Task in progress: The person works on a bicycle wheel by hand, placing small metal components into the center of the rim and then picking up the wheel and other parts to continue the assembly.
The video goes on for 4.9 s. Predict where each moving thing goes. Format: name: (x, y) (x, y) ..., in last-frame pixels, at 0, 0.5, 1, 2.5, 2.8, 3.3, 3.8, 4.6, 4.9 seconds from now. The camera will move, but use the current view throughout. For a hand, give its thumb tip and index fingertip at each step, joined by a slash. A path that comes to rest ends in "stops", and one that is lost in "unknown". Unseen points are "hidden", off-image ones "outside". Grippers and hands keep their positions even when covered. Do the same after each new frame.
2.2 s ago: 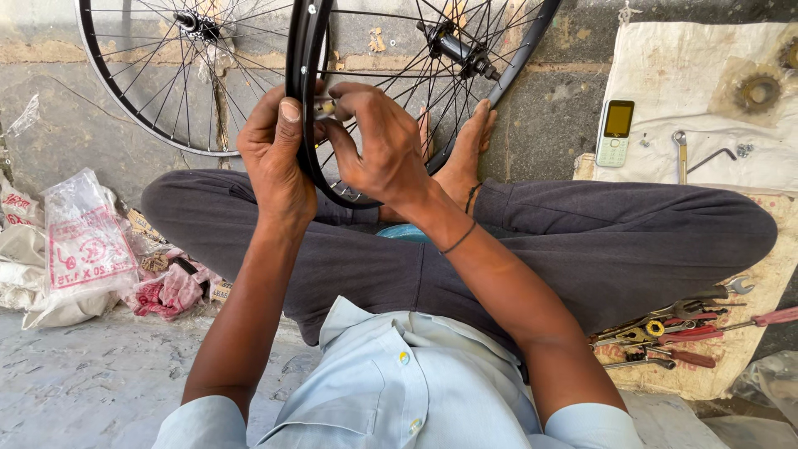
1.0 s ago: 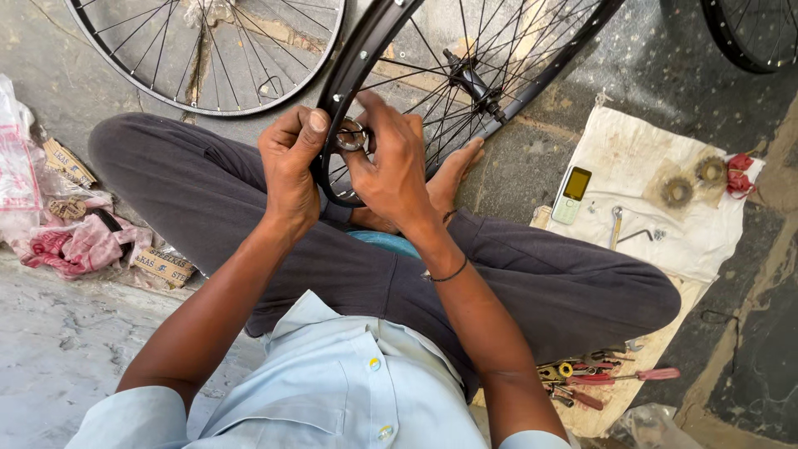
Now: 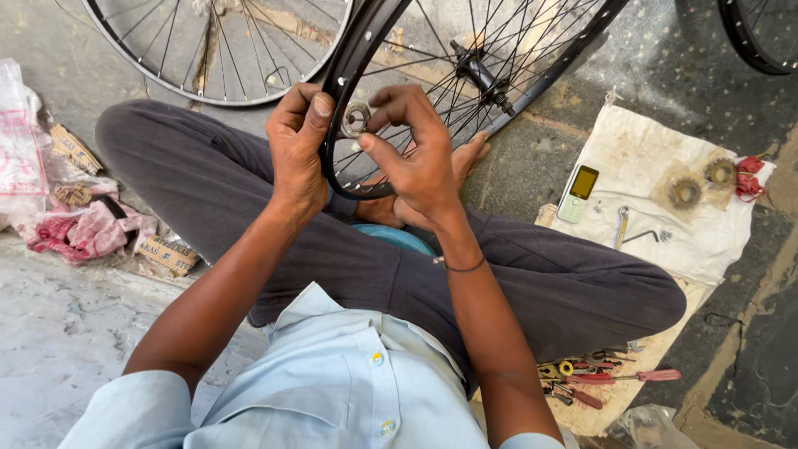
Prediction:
black spoked bicycle wheel: (478, 75) (476, 76) (480, 69) (484, 80) (487, 79) (488, 78) (487, 76) (494, 79) (495, 77)
small round metal spoke wrench: (357, 120) (353, 122) (354, 116) (335, 65) (343, 76) (340, 75) (344, 67) (352, 73) (361, 69)
left hand: (321, 99)/(332, 102) (323, 99)/(332, 103) (325, 94)/(333, 103) (303, 52)/(313, 54) (299, 50)/(310, 59) (307, 47)/(315, 64) (316, 54)/(324, 55) (323, 54)/(329, 54) (319, 51)/(333, 59)
right hand: (355, 145)/(366, 113) (357, 146)/(362, 115) (352, 128)/(361, 82) (333, 99)/(344, 66) (349, 101)/(354, 67) (342, 91)/(342, 42) (340, 79)/(356, 37) (351, 73)/(363, 27) (356, 81)/(369, 59)

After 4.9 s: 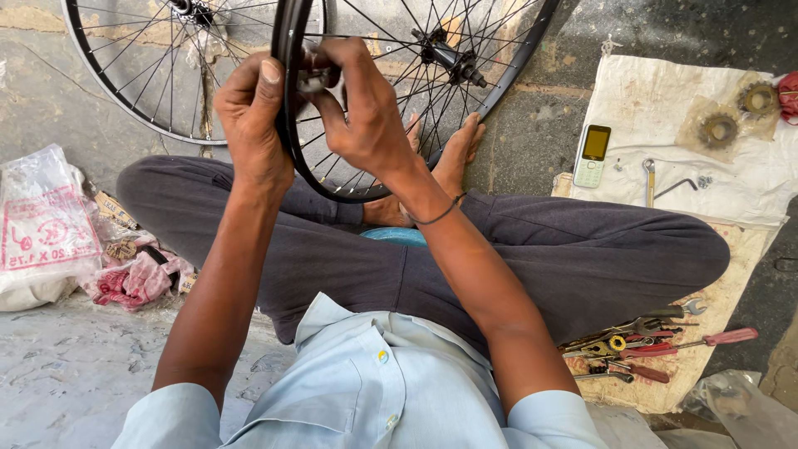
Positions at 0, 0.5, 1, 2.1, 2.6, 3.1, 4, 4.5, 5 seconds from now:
black spoked bicycle wheel: (441, 56) (442, 63) (443, 58) (423, 55) (418, 52) (420, 53) (427, 52) stops
small round metal spoke wrench: (314, 79) (315, 85) (317, 78) (327, 115) (324, 110) (323, 113) (328, 113) (352, 101) (309, 86)
left hand: (268, 69)/(289, 75) (281, 70)/(302, 69) (269, 46)/(294, 56) (283, 102)/(306, 102) (287, 104)/(307, 104) (287, 100)/(308, 102) (291, 100)/(306, 98) (270, 64)/(306, 84) (256, 80)/(275, 102)
right hand: (313, 91)/(317, 67) (306, 97)/(320, 80) (314, 98)/(325, 74) (323, 126)/(328, 91) (332, 114)/(326, 88) (333, 130)/(334, 109) (326, 120)/(326, 90) (327, 123)/(348, 101) (309, 104)/(304, 73)

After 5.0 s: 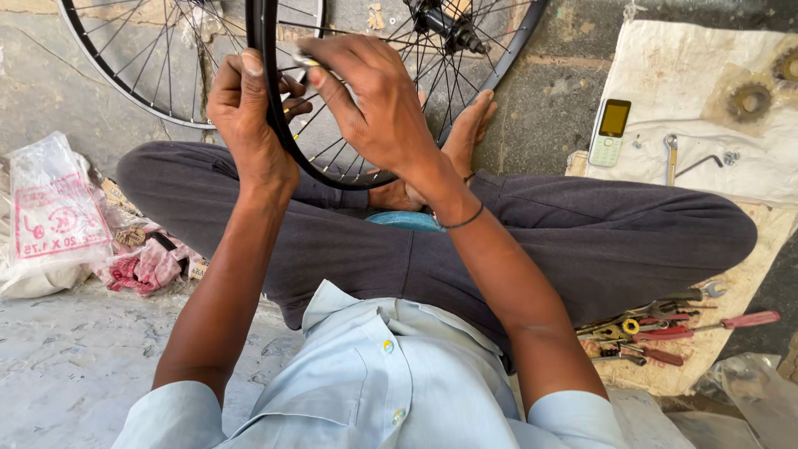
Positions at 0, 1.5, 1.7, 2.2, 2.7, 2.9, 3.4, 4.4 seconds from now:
black spoked bicycle wheel: (435, 24) (443, 24) (450, 24) (449, 25) (456, 23) stops
small round metal spoke wrench: (307, 62) (299, 63) (310, 71) (303, 69) (311, 66) (313, 69) (310, 57) (321, 52)
left hand: (250, 59)/(272, 81) (255, 63)/(279, 59) (265, 62)/(283, 62) (267, 67)/(286, 58) (272, 67)/(287, 59) (272, 63)/(285, 55) (262, 51)/(284, 56) (287, 49)/(301, 47)
right hand: (308, 82)/(300, 48) (312, 106)/(315, 57) (307, 77)/(310, 40) (320, 105)/(321, 54) (318, 97)/(325, 68) (306, 73)/(315, 48) (304, 70)/(312, 26) (318, 76)/(328, 51)

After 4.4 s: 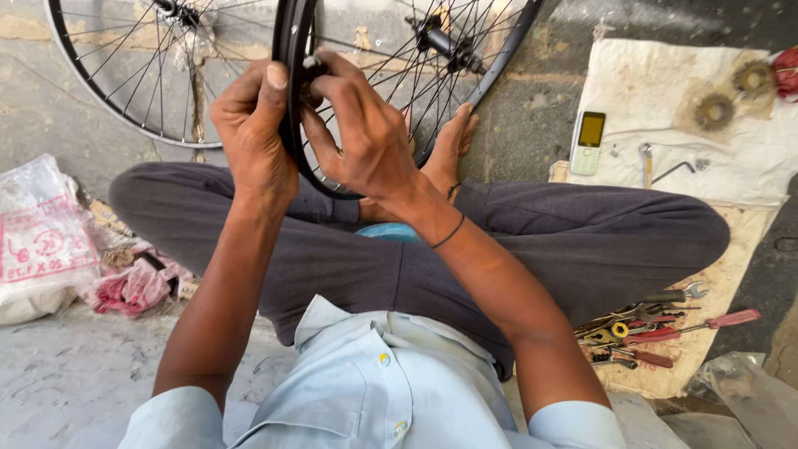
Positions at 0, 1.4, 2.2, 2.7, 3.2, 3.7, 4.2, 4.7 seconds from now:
black spoked bicycle wheel: (440, 44) (371, 60) (382, 40) (396, 44) (406, 48) (414, 49) (414, 50) (409, 45)
small round metal spoke wrench: (312, 72) (305, 123) (289, 114) (297, 112) (309, 80) (280, 92) (279, 89) (277, 85)
left hand: (279, 70)/(292, 68) (253, 110)/(274, 113) (246, 106)/(272, 111) (253, 99)/(278, 106) (241, 70)/(262, 104) (235, 77)/(250, 77) stops
right hand: (308, 95)/(319, 72) (303, 134)/(302, 95) (290, 131)/(291, 87) (296, 124)/(292, 94) (293, 107)/(306, 83) (283, 100)/(274, 70) (281, 101)/(273, 48) (276, 93)/(272, 44)

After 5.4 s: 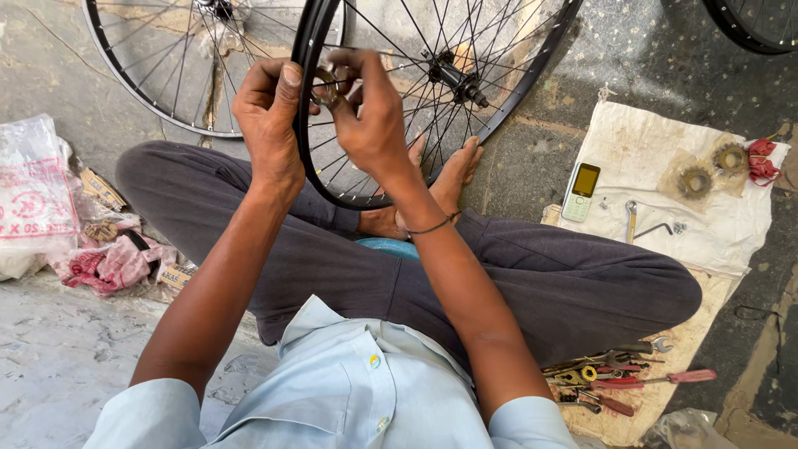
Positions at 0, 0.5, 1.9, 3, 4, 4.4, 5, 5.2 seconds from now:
small round metal spoke wrench: (324, 87) (322, 91) (336, 100) (341, 111) (347, 105) (348, 105) (346, 111) (353, 99)
left hand: (290, 69)/(302, 71) (291, 69)/(302, 75) (303, 89)/(333, 112) (311, 89)/(323, 92) (312, 90)/(326, 100) (316, 91)/(330, 99) (299, 68)/(314, 96) (300, 49)/(322, 88)
right hand: (324, 94)/(327, 62) (324, 108)/(329, 70) (331, 127)/(338, 111) (347, 122)/(351, 94) (343, 119)/(354, 96) (346, 114)/(353, 84) (342, 129)/(353, 110) (340, 124)/(359, 105)

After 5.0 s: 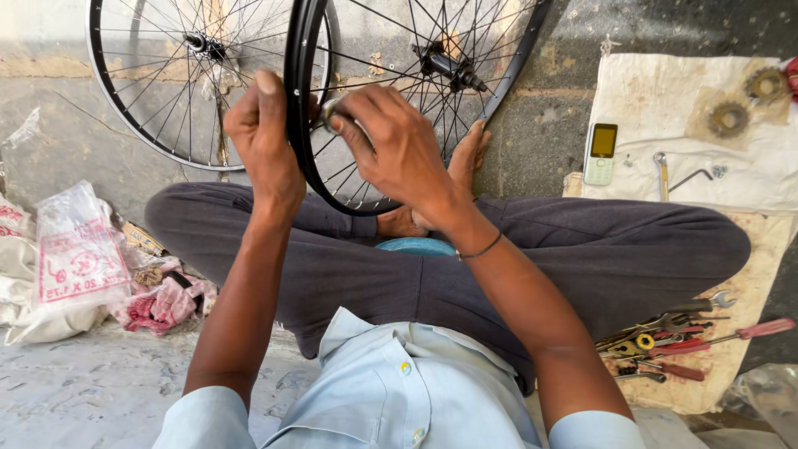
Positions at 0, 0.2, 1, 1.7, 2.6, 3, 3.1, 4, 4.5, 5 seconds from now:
small round metal spoke wrench: (332, 115) (337, 101) (314, 108) (310, 102) (301, 95) (305, 95) (310, 98) (316, 94) (314, 101) (383, 99)
left hand: (276, 82)/(299, 106) (273, 63)/(304, 96) (271, 95)/(289, 102) (270, 89)/(290, 100) (261, 87)/(284, 98) (268, 89)/(284, 88) (271, 88)/(285, 90) (273, 90)/(296, 92) (282, 89)/(295, 83) (297, 94)/(324, 124)
right hand: (331, 134)/(339, 112) (329, 128)/(345, 106) (310, 121)/(313, 87) (309, 115)/(316, 86) (302, 111)/(310, 94) (314, 132)/(315, 88) (312, 116)/(313, 84) (312, 107)/(315, 68) (317, 114)/(317, 67) (369, 122)/(380, 95)

